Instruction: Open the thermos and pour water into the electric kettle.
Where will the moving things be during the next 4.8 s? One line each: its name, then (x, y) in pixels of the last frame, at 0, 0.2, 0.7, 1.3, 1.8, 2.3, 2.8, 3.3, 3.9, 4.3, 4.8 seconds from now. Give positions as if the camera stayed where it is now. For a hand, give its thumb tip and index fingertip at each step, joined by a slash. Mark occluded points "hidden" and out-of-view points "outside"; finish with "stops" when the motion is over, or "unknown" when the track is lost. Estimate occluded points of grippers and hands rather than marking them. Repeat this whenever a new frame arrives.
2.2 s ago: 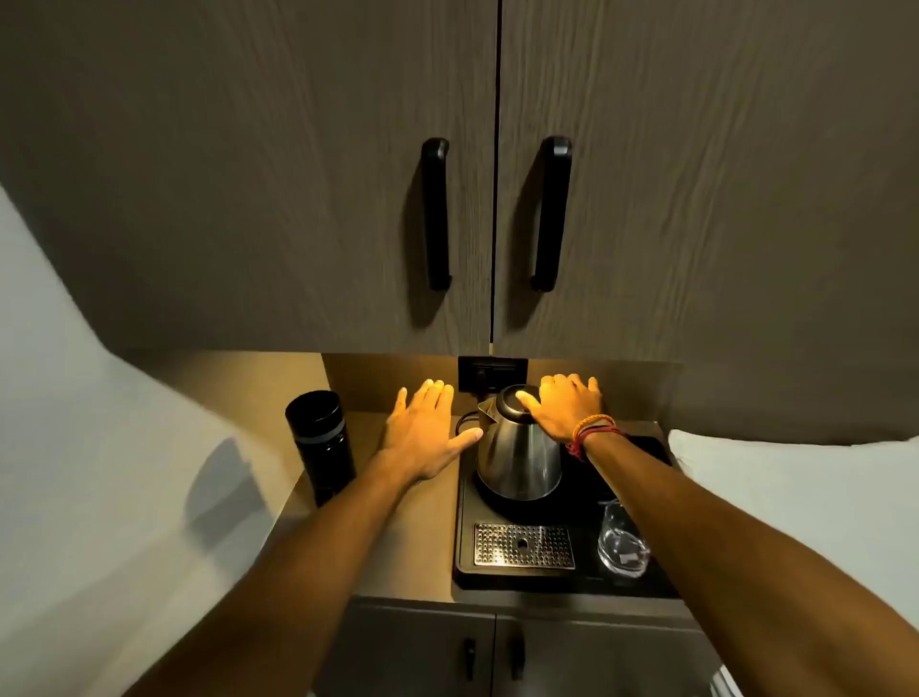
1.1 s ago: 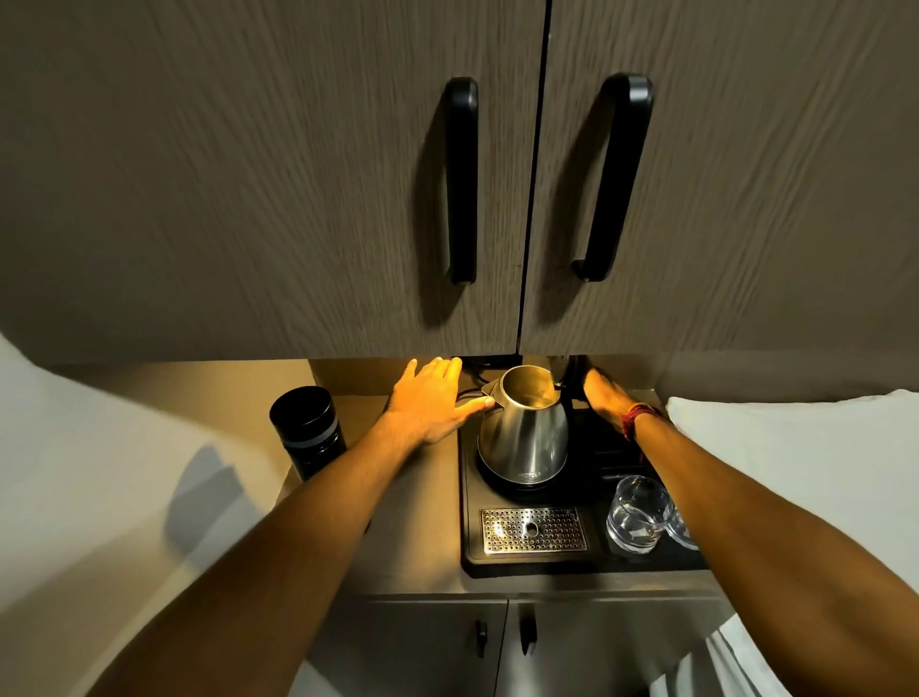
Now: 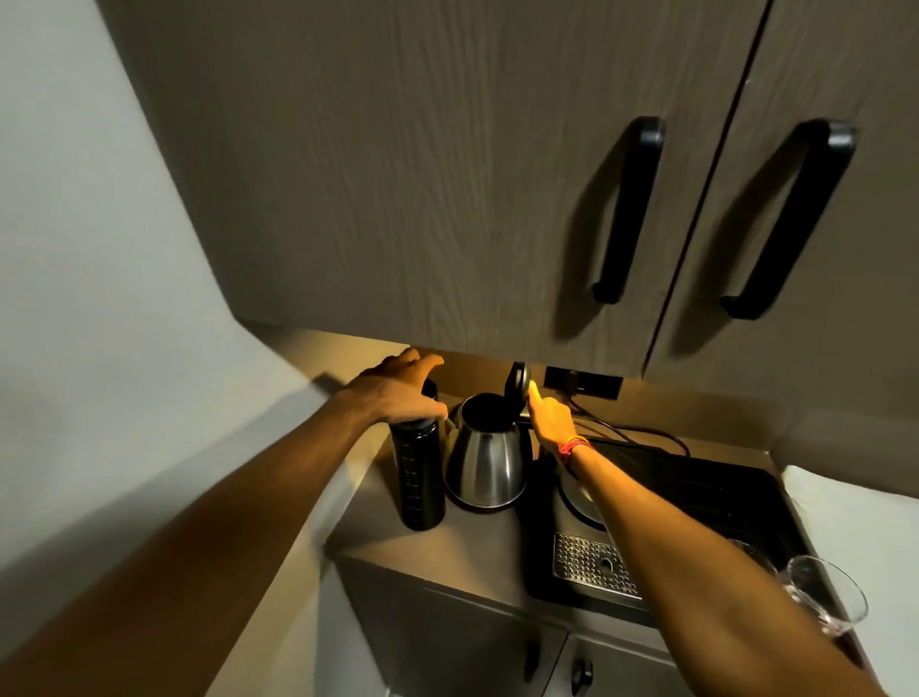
black thermos bottle: (419, 471) (419, 471) (419, 471) (419, 471) (411, 463) (409, 464) (391, 453) (383, 453) (376, 451) (377, 448) (408, 450)
round black thermos lid: (416, 395) (417, 395) (439, 373) (464, 537) stops
left hand: (443, 409)/(436, 357) (426, 422)/(431, 375) (475, 401)/(448, 361) (485, 558)/(460, 507) (437, 441)/(383, 412) (445, 448)/(413, 417) (451, 446)/(422, 397) (437, 446)/(418, 399) (434, 446)/(418, 401) (436, 444)/(420, 398) (451, 430)/(421, 396)
right hand: (532, 397)/(542, 419) (524, 407)/(526, 433) (521, 417)/(517, 378) (527, 416)/(522, 391) (526, 426)/(517, 379) (528, 424)/(522, 399) (525, 423)/(522, 400) (519, 426)/(519, 401) (519, 424)/(520, 399) (522, 424)/(522, 396) (514, 422)/(513, 395)

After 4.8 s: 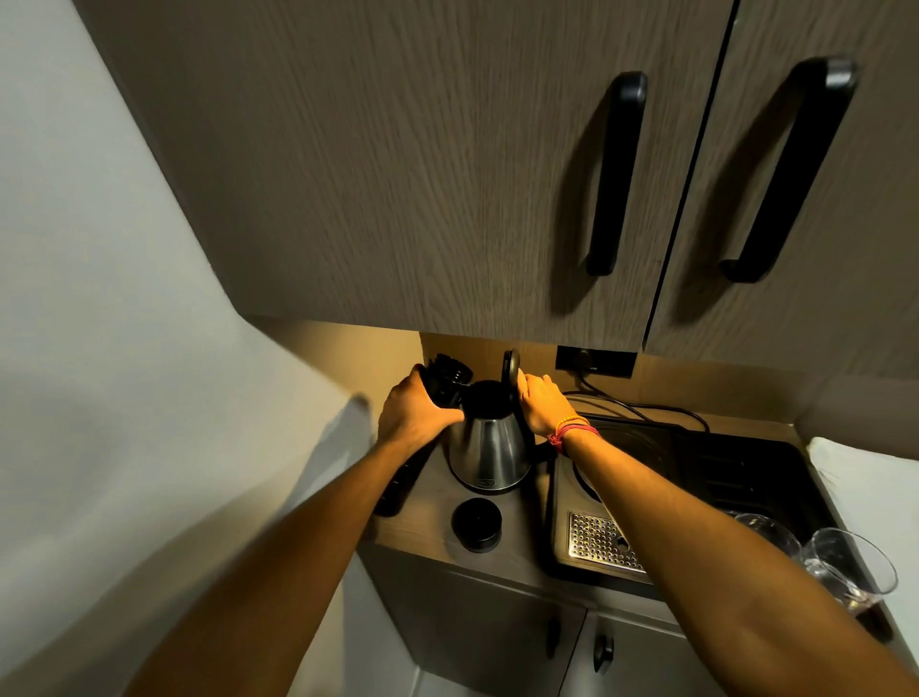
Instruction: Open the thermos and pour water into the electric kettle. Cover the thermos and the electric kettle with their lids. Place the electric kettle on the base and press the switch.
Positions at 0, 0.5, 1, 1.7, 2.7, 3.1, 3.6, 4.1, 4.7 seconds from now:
stainless steel electric kettle: (490, 440) (483, 440) (481, 448) (474, 445) (474, 445) (485, 441) (489, 440) (551, 409) (634, 430)
black thermos bottle: (419, 435) (398, 449) (401, 445) (400, 445) (397, 442) (396, 434) stops
round black thermos lid: (477, 523) (477, 523) (477, 523) (438, 407) (384, 383) stops
left hand: (462, 415)/(431, 382) (423, 433)/(383, 404) (427, 451)/(387, 415) (419, 455)/(388, 420) (423, 475)/(389, 463) (507, 445)/(486, 406) (502, 448)/(471, 389) (579, 414)/(537, 355) (671, 437)/(625, 365)
right hand: (525, 404)/(524, 377) (481, 390)/(499, 383) (468, 407)/(477, 380) (407, 424)/(423, 375) (382, 398)/(408, 354) (521, 417)/(527, 394) (543, 416)/(536, 397) (611, 384)/(607, 377) (710, 412)/(696, 390)

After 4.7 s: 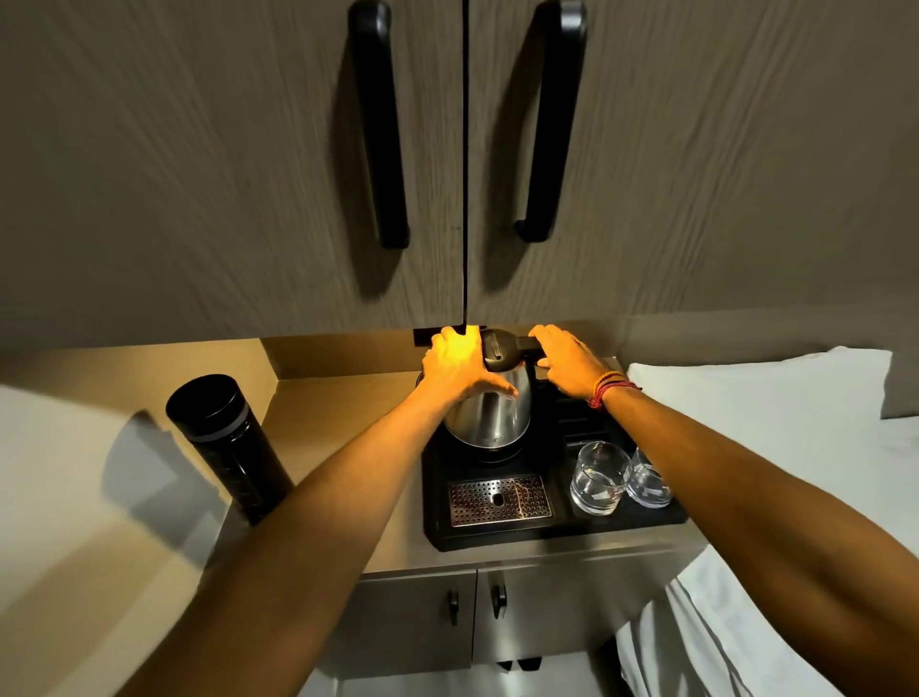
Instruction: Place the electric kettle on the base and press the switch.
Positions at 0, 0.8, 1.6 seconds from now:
left hand: (519, 393)/(471, 333) (514, 402)/(469, 341) (504, 406)/(465, 336)
right hand: (548, 362)/(535, 345) (540, 373)/(534, 340) (528, 418)/(541, 335)

